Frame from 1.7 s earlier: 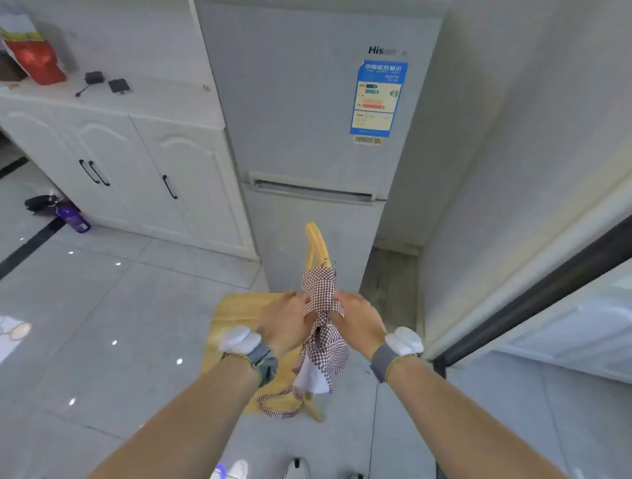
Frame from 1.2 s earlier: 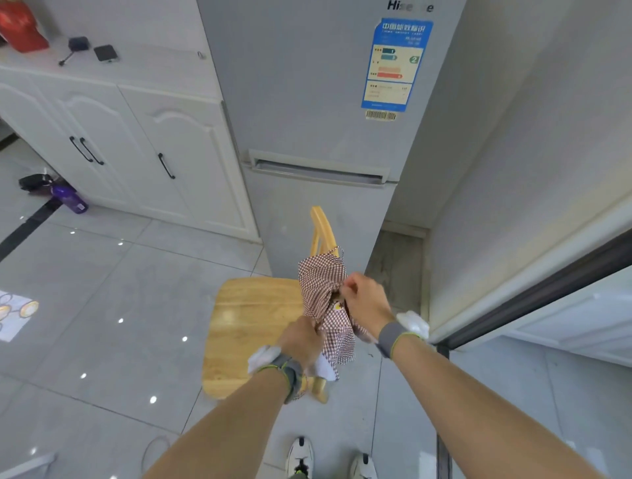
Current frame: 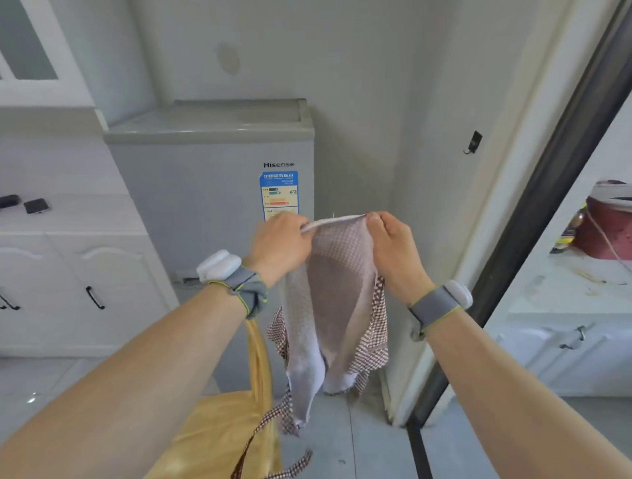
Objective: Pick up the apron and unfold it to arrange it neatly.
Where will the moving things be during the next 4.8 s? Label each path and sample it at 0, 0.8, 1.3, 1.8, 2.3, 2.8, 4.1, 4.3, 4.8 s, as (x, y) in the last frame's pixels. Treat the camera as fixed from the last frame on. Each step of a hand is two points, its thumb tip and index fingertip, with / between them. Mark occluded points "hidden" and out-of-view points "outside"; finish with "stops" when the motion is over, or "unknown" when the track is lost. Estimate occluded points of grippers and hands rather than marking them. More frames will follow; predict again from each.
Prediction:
brown checkered apron: (332, 301) (368, 308) (382, 329) (413, 355) (373, 338) (358, 337) (363, 363) (368, 368) (367, 342)
left hand: (312, 225)/(302, 239) (305, 222)/(293, 242) (377, 253)/(375, 258) (418, 261)/(418, 273) (355, 236)/(349, 254) (351, 261)/(333, 269) (365, 266)/(367, 275) (391, 272)/(394, 280) (357, 262)/(365, 253)
right hand: (370, 216)/(376, 237) (467, 265)/(468, 282) (445, 280)/(428, 262) (403, 267)/(412, 285) (410, 293)/(400, 303) (428, 267)/(442, 245) (396, 306)/(366, 293) (380, 275)/(374, 280) (377, 291)/(370, 266)

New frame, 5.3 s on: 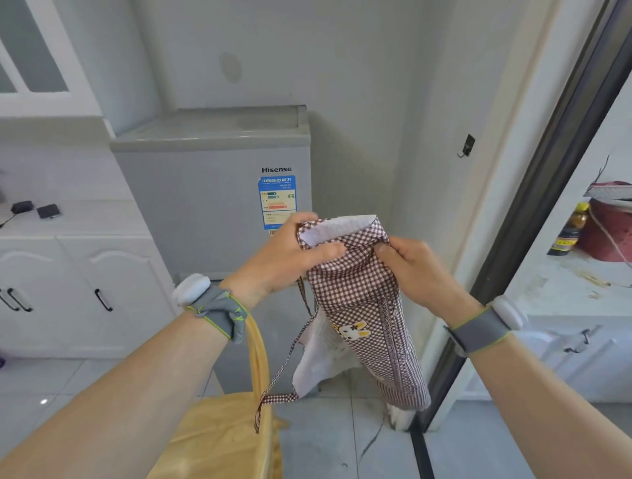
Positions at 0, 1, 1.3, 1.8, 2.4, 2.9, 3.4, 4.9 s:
brown checkered apron: (355, 306) (293, 294) (293, 280) (279, 271) (279, 298) (247, 275) (275, 300) (287, 272)
left hand: (344, 247)/(326, 217) (264, 169)/(256, 175) (274, 174)/(271, 185) (253, 181)/(261, 190) (234, 179)/(231, 192) (280, 177)/(265, 189) (256, 216)/(245, 214) (232, 165)/(233, 161)
right hand: (377, 245)/(379, 265) (369, 399)/(370, 403) (346, 350)/(372, 328) (322, 279)/(316, 282) (337, 293)/(340, 291) (264, 250)/(273, 218) (253, 202)/(257, 210) (329, 333)/(349, 310)

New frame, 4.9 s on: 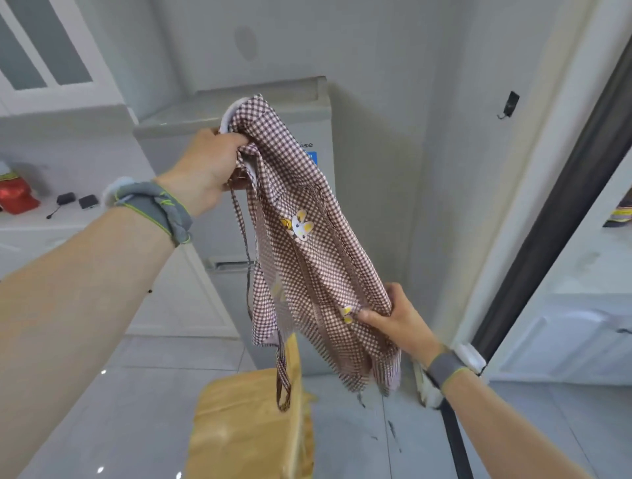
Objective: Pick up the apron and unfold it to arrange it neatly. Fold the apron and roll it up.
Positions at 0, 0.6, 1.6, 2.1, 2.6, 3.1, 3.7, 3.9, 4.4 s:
brown checkered apron: (311, 252) (287, 212) (328, 277) (355, 304) (365, 295) (352, 289) (351, 296) (363, 293) (356, 295)
left hand: (248, 141)/(250, 137) (244, 103)/(251, 102) (294, 190)/(253, 155) (304, 243)/(316, 241) (266, 258)/(274, 254) (271, 242)/(266, 249) (272, 252)/(264, 253) (282, 256)/(266, 262) (277, 253)/(260, 265)
right hand: (356, 314)/(377, 289) (341, 247)/(342, 246) (377, 236)/(381, 247) (386, 251)/(403, 257) (442, 257)/(454, 252) (468, 228)/(475, 254) (491, 229)/(487, 240) (528, 207)/(520, 229) (505, 226)/(499, 244)

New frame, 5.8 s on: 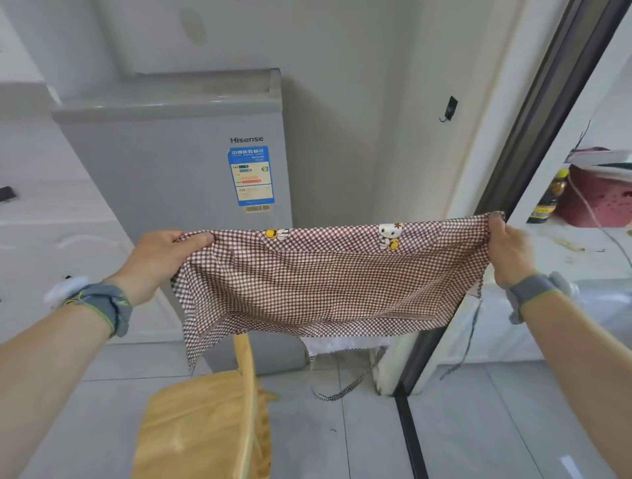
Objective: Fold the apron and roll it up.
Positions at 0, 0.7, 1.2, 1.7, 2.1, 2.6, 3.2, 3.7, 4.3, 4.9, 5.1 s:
brown checkered apron: (331, 284) (315, 276) (342, 246) (331, 366) (311, 306) (315, 286) (303, 272) (299, 289) (292, 337) (279, 304) (284, 290)
left hand: (210, 231)/(210, 242) (182, 217)/(185, 216) (155, 192)/(194, 199) (304, 242)/(308, 235) (324, 228)/(330, 217) (312, 207)/(315, 189) (238, 204)/(248, 198) (226, 218)/(245, 231) (255, 321)/(255, 324) (213, 282)/(218, 277) (203, 277)/(196, 273)

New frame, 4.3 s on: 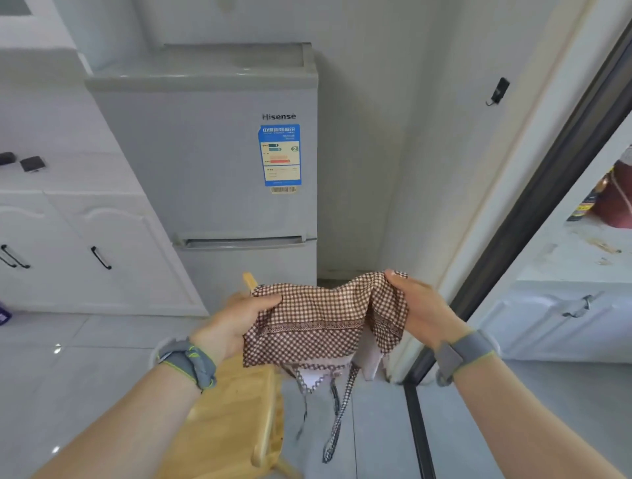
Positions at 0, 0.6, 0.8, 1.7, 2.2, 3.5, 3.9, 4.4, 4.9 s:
brown checkered apron: (321, 321) (311, 287) (317, 274) (342, 289) (313, 271) (319, 253) (315, 291) (307, 286) (346, 293)
left hand: (285, 303)/(282, 306) (247, 261)/(252, 256) (237, 255)/(229, 252) (328, 301)/(320, 296) (298, 251)/(319, 258) (311, 265)/(309, 253) (291, 248)/(313, 267) (301, 269)/(289, 250) (338, 285)/(330, 287)
right hand: (384, 275)/(370, 281) (391, 269)/(388, 270) (393, 240)/(385, 241) (368, 244)/(371, 241) (342, 304)/(318, 298) (346, 268)/(335, 262) (355, 279)/(342, 279) (334, 277)/(332, 275) (347, 259)/(342, 255)

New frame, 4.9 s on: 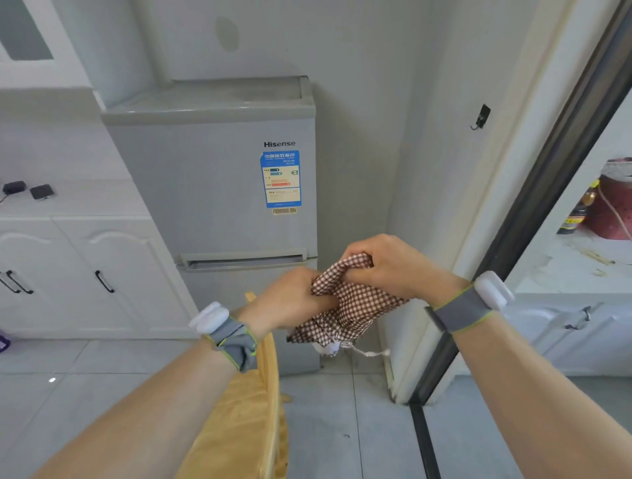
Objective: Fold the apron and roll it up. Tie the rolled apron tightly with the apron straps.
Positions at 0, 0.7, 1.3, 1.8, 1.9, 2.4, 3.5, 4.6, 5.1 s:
brown checkered apron: (346, 306) (308, 299) (274, 251) (255, 258) (248, 256) (246, 256) (300, 273) (282, 269) (284, 243)
left hand: (338, 299)/(330, 301) (315, 281)/(328, 283) (258, 235)/(280, 234) (234, 241)/(253, 239) (230, 240)/(247, 239) (230, 243)/(241, 252) (303, 259)/(296, 254) (285, 260)/(291, 266) (277, 231)/(280, 237)
right hand: (345, 273)/(341, 270) (314, 311)/(304, 297) (301, 307)/(296, 315) (380, 262)/(380, 272) (394, 254)/(399, 265) (425, 252)/(426, 265) (304, 266)/(297, 260) (308, 265)/(299, 258) (260, 295)/(286, 255)

